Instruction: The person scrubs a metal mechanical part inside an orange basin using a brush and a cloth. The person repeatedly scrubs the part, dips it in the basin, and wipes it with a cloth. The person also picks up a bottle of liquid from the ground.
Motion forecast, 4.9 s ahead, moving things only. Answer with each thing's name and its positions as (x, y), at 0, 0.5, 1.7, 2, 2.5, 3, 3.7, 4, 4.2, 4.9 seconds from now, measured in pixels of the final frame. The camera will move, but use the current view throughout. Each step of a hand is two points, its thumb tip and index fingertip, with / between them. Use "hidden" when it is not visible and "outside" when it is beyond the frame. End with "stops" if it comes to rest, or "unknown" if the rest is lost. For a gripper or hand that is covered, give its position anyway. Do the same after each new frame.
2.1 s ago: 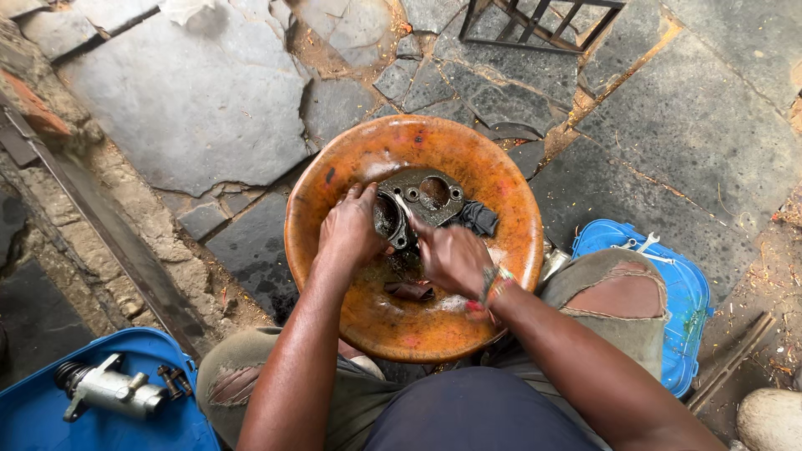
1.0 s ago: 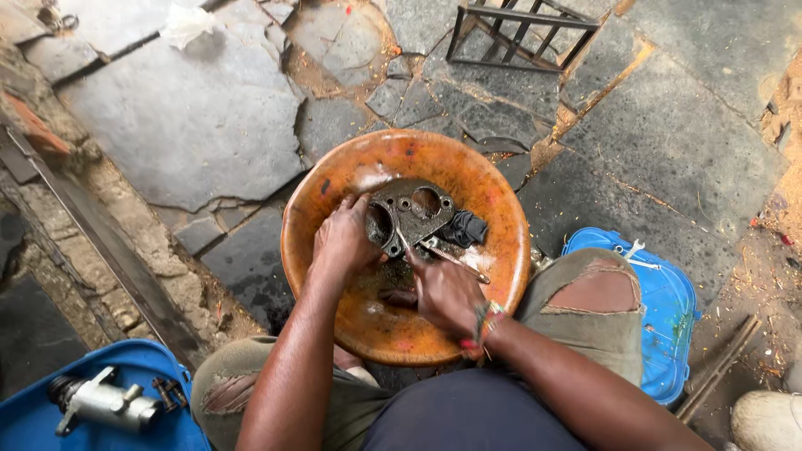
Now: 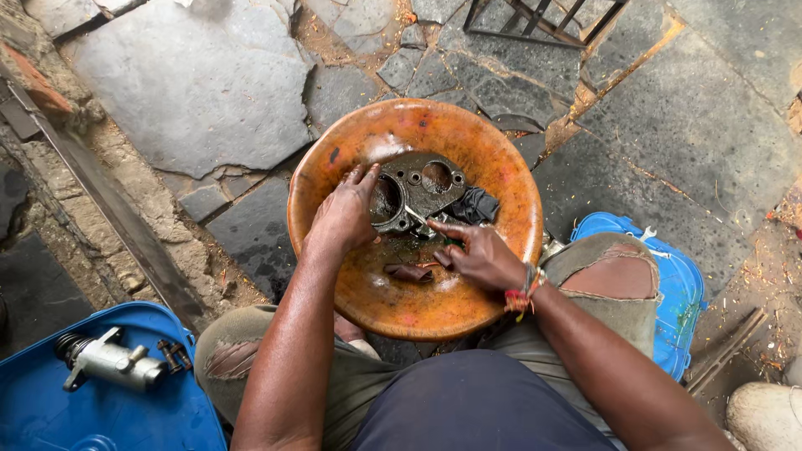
green-handled screwdriver: (425, 222) (423, 221) (405, 240) (383, 232) (391, 241) (383, 230) (423, 228) (413, 230) (425, 221) (421, 225)
left hand: (373, 241)/(373, 162) (367, 244)/(375, 166) (375, 184)/(375, 171) (373, 168)/(370, 180) (365, 154)/(360, 175) (370, 152)/(360, 179) (372, 154)/(360, 182) stops
right hand: (453, 252)/(432, 225) (453, 233)/(428, 220) (439, 256)/(411, 238) (410, 253)/(388, 233) (409, 263)/(396, 241) (403, 255)/(391, 233) (441, 260)/(427, 234) (440, 262)/(426, 238) (442, 250)/(430, 221) (436, 259)/(431, 236)

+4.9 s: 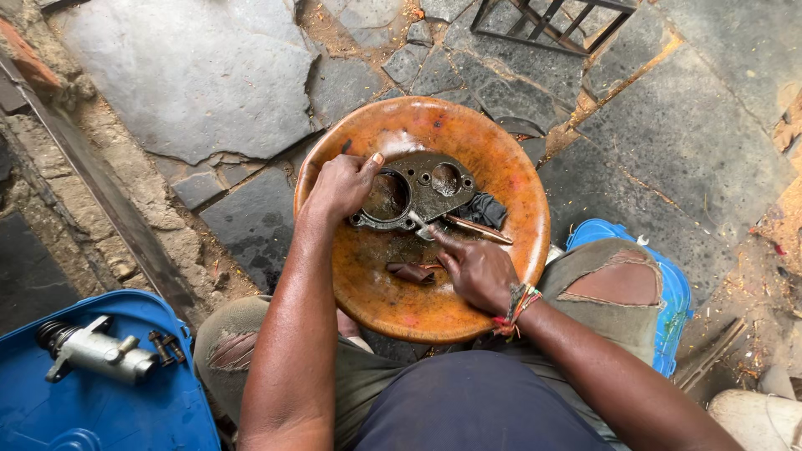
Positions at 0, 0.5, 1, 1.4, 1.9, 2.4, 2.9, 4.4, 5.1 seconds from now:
green-handled screwdriver: (424, 225) (423, 229) (389, 229) (388, 227) (444, 265) (461, 237) stops
worn toothbrush: (479, 229) (479, 229) (479, 229) (479, 229) (479, 229) (479, 229) (479, 229) (469, 236) (430, 203)
black cloth rag: (486, 210) (486, 210) (486, 210) (486, 210) (486, 210) (479, 211) (429, 178) (427, 276) (427, 276)
left hand: (380, 156)/(365, 181) (382, 157)/(363, 182) (382, 153)/(370, 178) (384, 151)/(372, 176) (404, 199)/(382, 174) (401, 231)/(385, 161) (390, 239)/(386, 161) (367, 210)/(383, 160) (386, 231)/(376, 172)
right hand: (438, 260)/(434, 237) (444, 257)/(431, 235) (412, 256)/(396, 232) (411, 253)/(400, 231) (450, 277)/(444, 259) (488, 224)/(484, 206) (436, 182)/(439, 171) (501, 250)/(485, 234) (448, 236)/(430, 213)

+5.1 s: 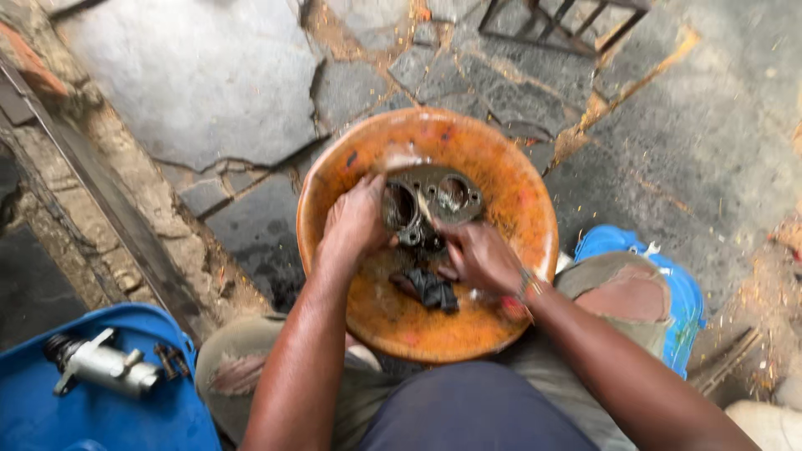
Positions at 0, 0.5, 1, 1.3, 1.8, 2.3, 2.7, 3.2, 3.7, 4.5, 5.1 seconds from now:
metal housing plate with two round bores: (424, 202) (416, 214) (424, 212) (424, 216) (389, 209) (425, 200) (426, 201) (424, 207) (427, 205) (420, 206) (418, 203)
worn toothbrush: (432, 219) (433, 189) (407, 168) (386, 173) (375, 197) (372, 236) (377, 247) (377, 295) (370, 245) (402, 262) (454, 247)
left hand: (390, 241)/(381, 181) (385, 233)/(373, 185) (393, 238)/(359, 191) (369, 223)/(349, 178) (352, 215)/(355, 181) (355, 215)/(360, 190) (356, 209)/(357, 190) (367, 183)/(354, 179) (371, 177)/(358, 183) (375, 185)/(361, 202) (373, 185)/(358, 197)
right hand: (454, 245)/(435, 222) (471, 210)/(433, 191) (449, 184)/(418, 169) (421, 174)/(395, 175) (408, 211)/(386, 201) (387, 234)/(394, 248) (384, 247)/(382, 249) (408, 294)/(393, 276) (391, 242)/(393, 247) (439, 258)/(415, 248) (470, 261)/(442, 239)

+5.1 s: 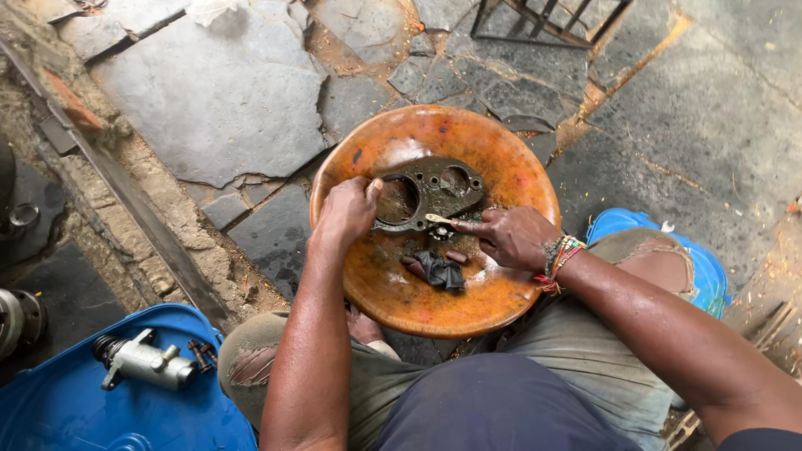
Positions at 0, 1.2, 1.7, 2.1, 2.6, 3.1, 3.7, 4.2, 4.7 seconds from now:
metal housing plate with two round bores: (424, 193) (397, 180) (402, 178) (405, 184) (400, 185) (423, 183) (424, 191) stops
worn toothbrush: (451, 222) (460, 193) (442, 181) (431, 196) (421, 170) (433, 170) stops
left hand: (378, 179)/(366, 193) (368, 164)/(370, 176) (392, 183)/(369, 168) (396, 184)/(364, 165) (390, 181)/(362, 170) (422, 208)/(399, 174) (423, 213)/(401, 183) stops
right hand: (480, 244)/(451, 225) (485, 217)/(465, 199) (456, 207)/(440, 193) (451, 215)/(440, 197) (432, 196)/(426, 180) (433, 189)/(431, 177) (438, 179)/(428, 177) (437, 180)/(430, 174) (434, 179)/(425, 177)

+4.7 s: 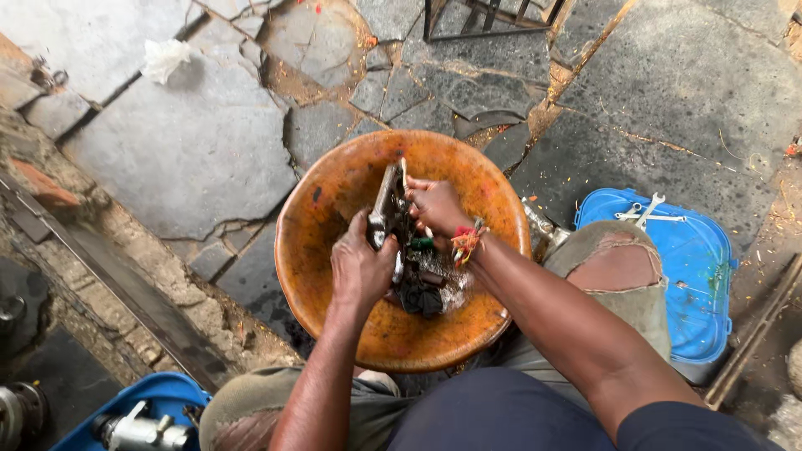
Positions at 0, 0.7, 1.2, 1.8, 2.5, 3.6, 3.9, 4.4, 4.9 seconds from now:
worn toothbrush: (405, 184) (401, 187) (396, 199) (396, 203) (395, 204) (373, 215) (374, 211) (399, 217) (385, 211)
left hand: (390, 236)/(365, 207) (387, 234)/(365, 210) (384, 229)/(360, 207) (356, 215)/(339, 208) (355, 204)/(339, 202) (361, 217)/(342, 212) (363, 215)/(345, 210) (360, 212)/(342, 207) (360, 205)/(346, 208)
right hand: (403, 196)/(395, 194) (401, 193)/(391, 192) (397, 208)/(395, 223) (419, 227)/(399, 218) (425, 222)/(400, 215) (402, 228)/(374, 212) (405, 226)/(375, 210) (423, 213)/(396, 214) (409, 236)/(385, 215)

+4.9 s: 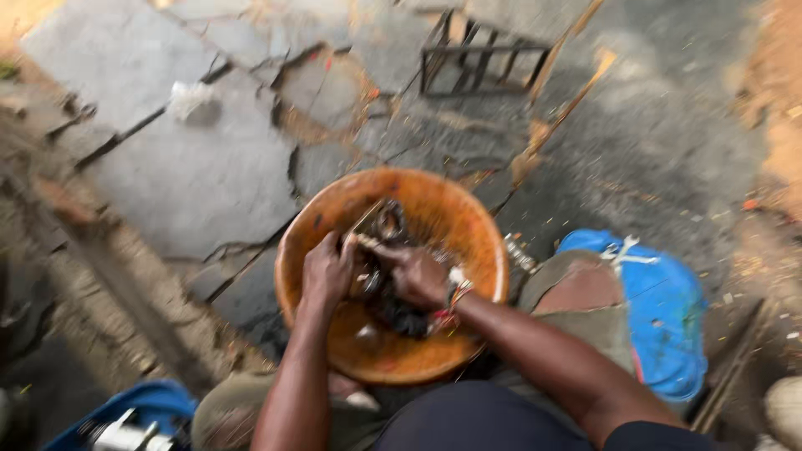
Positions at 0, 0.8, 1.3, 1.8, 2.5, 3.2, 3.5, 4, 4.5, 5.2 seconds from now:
worn toothbrush: (376, 246) (387, 252) (422, 233) (410, 252) (397, 270) (388, 247) (379, 248) (369, 244) (385, 251) (409, 218)
left hand: (353, 238)/(340, 242) (344, 235)/(338, 240) (355, 239)/(333, 235) (356, 239)/(334, 232) (341, 237)/(329, 228) (338, 233)/(331, 225) (344, 240)/(335, 227) stops
right hand: (397, 270)/(375, 249) (414, 247)/(390, 250) (442, 246)/(409, 231) (418, 260)/(405, 249) (407, 278)/(391, 265) (409, 266)/(389, 244) (384, 254)/(369, 234) (390, 257)/(371, 243) (398, 253)/(382, 243) (434, 225)/(412, 212)

